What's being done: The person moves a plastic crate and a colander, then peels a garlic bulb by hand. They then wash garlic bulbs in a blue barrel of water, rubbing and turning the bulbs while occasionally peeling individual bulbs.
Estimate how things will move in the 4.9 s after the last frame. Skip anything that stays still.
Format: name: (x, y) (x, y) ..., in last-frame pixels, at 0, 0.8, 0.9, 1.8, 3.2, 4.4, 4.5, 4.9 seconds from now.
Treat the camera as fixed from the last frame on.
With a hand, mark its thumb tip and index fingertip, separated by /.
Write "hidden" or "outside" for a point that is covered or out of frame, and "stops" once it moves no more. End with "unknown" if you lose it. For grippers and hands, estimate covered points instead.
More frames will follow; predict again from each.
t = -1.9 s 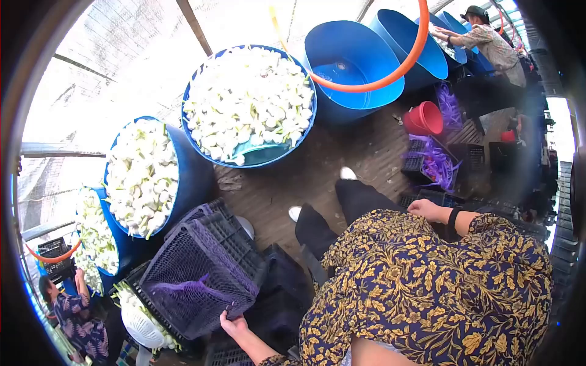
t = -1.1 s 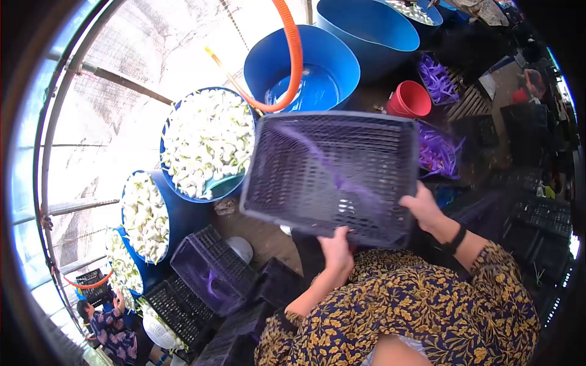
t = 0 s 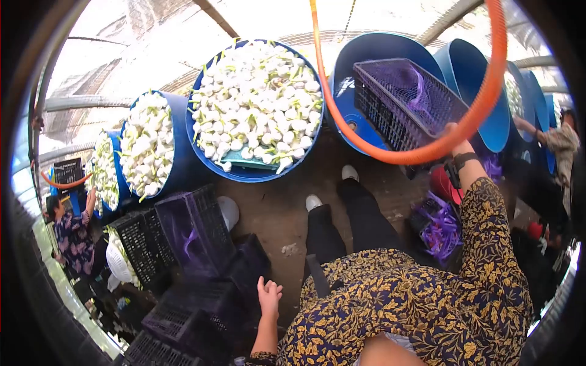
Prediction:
dark plastic crate with purple strap: (407, 108) (388, 80) stops
turquoise plastic colander: (251, 160) (251, 160) (251, 160) (234, 152) (398, 60) (374, 72) stops
left hand: (274, 283)/(261, 278) (236, 229)/(232, 220) (213, 210)/(211, 203) (206, 150)/(196, 144) (207, 141)/(194, 137) unknown
right hand: (444, 123)/(441, 124) (325, 194)/(332, 196) (294, 178)/(301, 171) (253, 156)/(244, 137) (405, 84)/(411, 82) (262, 99)/(259, 104) (262, 100)/(260, 107) (271, 89)/(275, 81)

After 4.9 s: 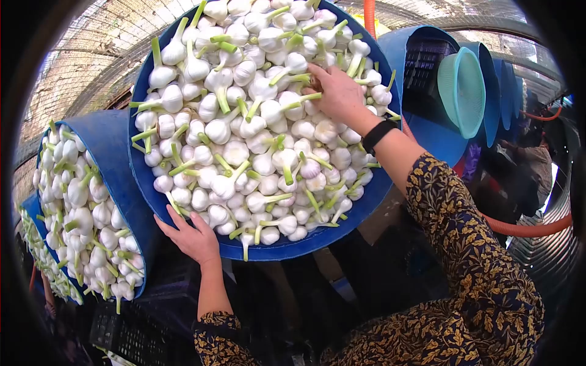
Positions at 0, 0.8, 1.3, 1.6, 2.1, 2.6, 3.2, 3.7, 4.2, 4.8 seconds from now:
garlic bulb with reddish skin: (315, 82) (304, 138) (302, 151) (298, 153) (307, 156) (310, 155) (304, 163) (305, 176) (303, 173) hidden
left hand: (191, 213)/(167, 205) (327, 148)/(293, 122) (292, 147)/(294, 141) (283, 150)/(293, 147) (294, 152)/(292, 147) (291, 146)/(292, 138) (281, 148)/(297, 144) (288, 154)/(304, 163) (281, 156)/(298, 161) (245, 172)/(225, 147)
right hand: (309, 91)/(312, 74) (305, 117)/(301, 125) (304, 132)/(290, 133) (306, 145)/(293, 145) (309, 139)/(297, 150) (320, 139)/(299, 154) (312, 160)/(301, 153) (311, 171)/(304, 165) (306, 178)/(298, 167) (267, 142)/(257, 114)

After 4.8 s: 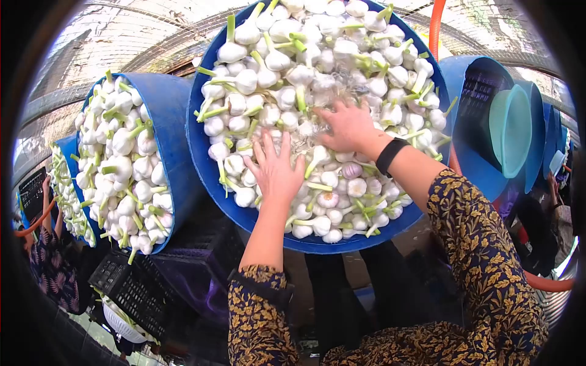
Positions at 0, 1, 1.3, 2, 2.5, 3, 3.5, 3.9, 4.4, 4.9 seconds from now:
right hand: (325, 137)/(320, 109) (223, 131)/(221, 122) (178, 85)/(192, 86) (266, 102)/(277, 102) (282, 98)/(277, 65) (270, 149)/(281, 115) (339, 132)/(348, 112) (355, 94)/(350, 98) (358, 145)/(362, 130) (406, 132)/(386, 134)

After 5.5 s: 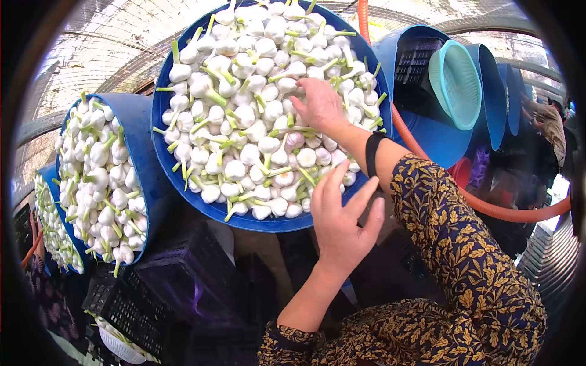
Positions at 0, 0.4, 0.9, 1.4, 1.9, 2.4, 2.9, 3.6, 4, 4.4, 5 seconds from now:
garlic bulb with reddish skin: hidden (285, 93) (289, 133) (305, 136) (294, 131) (264, 142) (258, 149) (259, 161) (259, 165) (255, 166) (248, 168)
left hand: (374, 199)/(368, 179) (300, 145)/(279, 125) (295, 140)/(279, 123) (305, 146)/(300, 131) (293, 148)/(287, 127) (263, 145)/(261, 134) (261, 159)/(258, 137) (250, 159)/(258, 152) (247, 162)/(254, 157) (243, 159)/(257, 150) (236, 155)/(250, 154)
right hand: (295, 99)/(299, 83) (287, 105)/(288, 85) (300, 142)/(291, 121) (312, 153)/(312, 137) (306, 143)/(308, 126) (289, 142)/(286, 139) (273, 155)/(271, 156) (274, 157)/(275, 161) (266, 163)/(270, 152) (277, 155)/(277, 160) (285, 148)/(281, 153)

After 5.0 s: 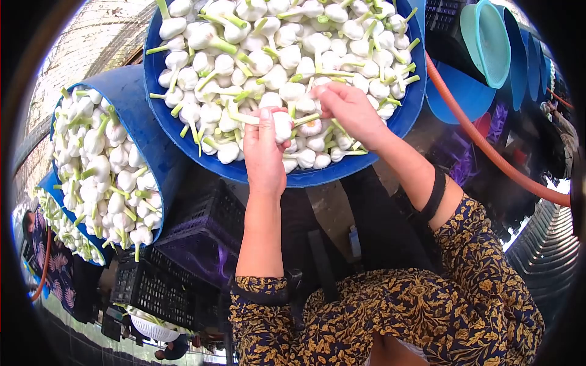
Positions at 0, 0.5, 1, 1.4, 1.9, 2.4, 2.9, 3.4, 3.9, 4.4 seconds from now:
garlic bulb with reddish skin: (278, 125) (282, 131) (273, 125) (260, 124) (283, 138) (284, 145) (282, 153) (265, 133) (257, 130) (252, 131)
left hand: (258, 110)/(274, 106) (297, 120)/(300, 120) (248, 118)/(265, 110) (226, 119)/(245, 107) (240, 117)/(282, 110) (238, 117)/(284, 112) (250, 113)/(292, 119) (233, 117)/(256, 110) (227, 122)/(246, 114) (226, 122)/(239, 114)
right hand: (316, 97)/(310, 102) (280, 119)/(284, 121) (309, 89)/(308, 100) (337, 109)/(337, 119) (287, 134)/(296, 138) (297, 142)/(294, 150) (296, 153)/(289, 145) (296, 146)/(302, 136) (285, 140)/(282, 129) (288, 143)/(289, 137)

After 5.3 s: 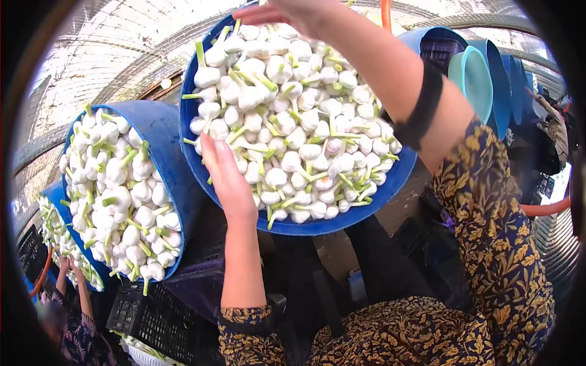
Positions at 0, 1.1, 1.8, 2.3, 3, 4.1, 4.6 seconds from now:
left hand: (218, 147)/(207, 136) (133, 260)/(110, 266) (117, 235)/(104, 234) (100, 240)/(85, 239) (105, 222)/(92, 218) (89, 204)/(78, 202) (94, 195)/(85, 191)
right hand: (251, 8)/(245, 16) (190, 168)/(186, 148) (113, 193)/(101, 177) (104, 236)/(92, 215) (107, 228)/(105, 212) (81, 195)/(68, 186) (96, 192)/(83, 185)

